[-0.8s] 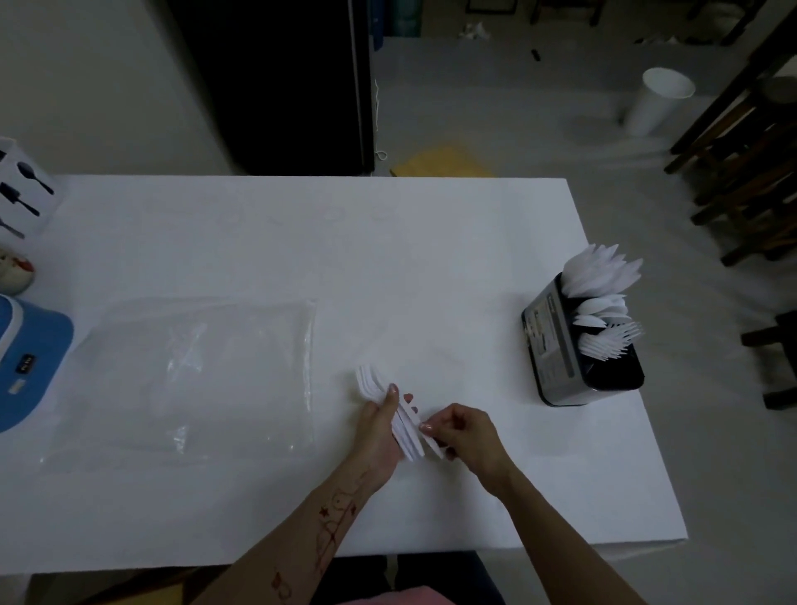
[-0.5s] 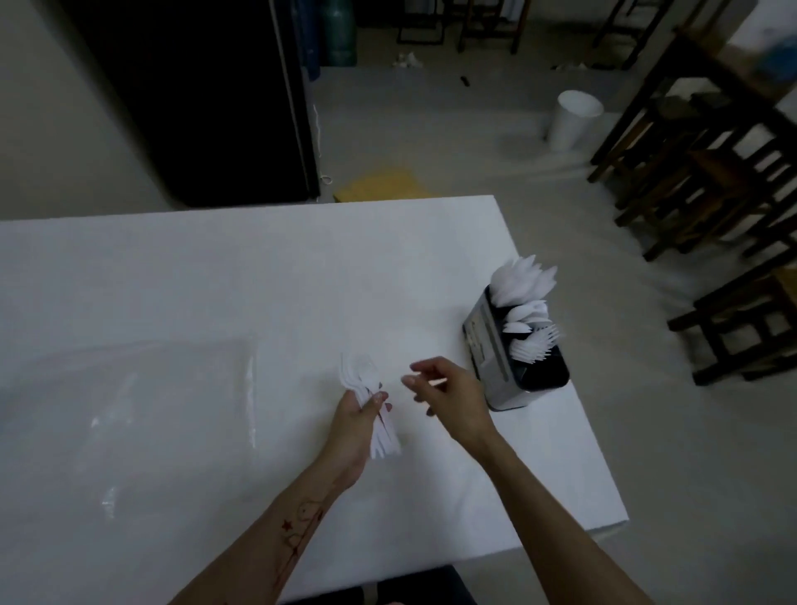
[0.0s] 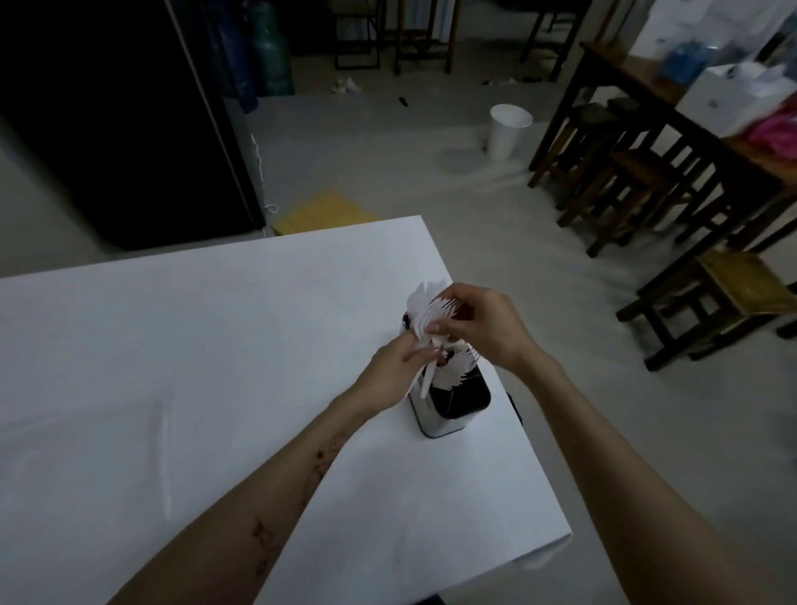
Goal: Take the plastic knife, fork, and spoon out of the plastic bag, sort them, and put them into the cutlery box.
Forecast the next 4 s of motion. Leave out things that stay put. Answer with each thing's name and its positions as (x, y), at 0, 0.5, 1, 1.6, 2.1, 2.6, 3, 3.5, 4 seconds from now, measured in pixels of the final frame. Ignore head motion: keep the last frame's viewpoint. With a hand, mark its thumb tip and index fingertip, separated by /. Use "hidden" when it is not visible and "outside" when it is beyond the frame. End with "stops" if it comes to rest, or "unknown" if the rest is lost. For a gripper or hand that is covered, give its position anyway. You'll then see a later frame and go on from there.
bunch of white plastic forks: (432, 334) (451, 316) (448, 319) (446, 327) (441, 320) (435, 329) (436, 349) (438, 356) (434, 360)
left hand: (436, 343)/(444, 335) (457, 314)/(465, 307) (448, 320)/(454, 309) (453, 335)/(459, 331) (448, 330)/(451, 324) (448, 336)/(441, 333) (446, 356)/(437, 355) (435, 373)/(429, 361) (432, 382)/(422, 350)
right hand: (429, 330)/(437, 314) (451, 298)/(453, 283) (440, 317)/(442, 297) (438, 319)/(438, 305) (434, 315)/(440, 299) (437, 336)/(431, 312) (449, 346)/(443, 336) (460, 349)/(450, 331) (447, 364)/(444, 322)

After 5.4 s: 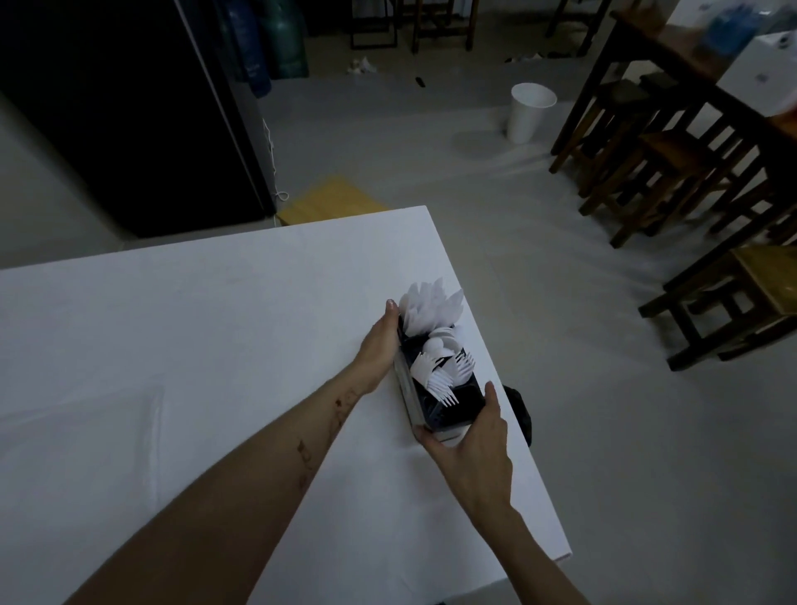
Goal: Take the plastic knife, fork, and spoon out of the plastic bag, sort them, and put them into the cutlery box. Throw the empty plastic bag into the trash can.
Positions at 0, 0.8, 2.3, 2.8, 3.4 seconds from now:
metal cutlery box with black rim: (437, 387) (264, 295) (262, 283) stops
clear plastic bag: (72, 480) (72, 480) (72, 480) (144, 478) (148, 450)
left hand: (392, 301)/(403, 304) (165, 282)/(212, 272) (20, 500)/(18, 476) (39, 549)/(46, 512) outside/(6, 499)
right hand: (415, 429)/(487, 384) (317, 306)/(303, 247) (150, 487)/(176, 456) (174, 482)/(192, 474) (60, 541)/(76, 465)

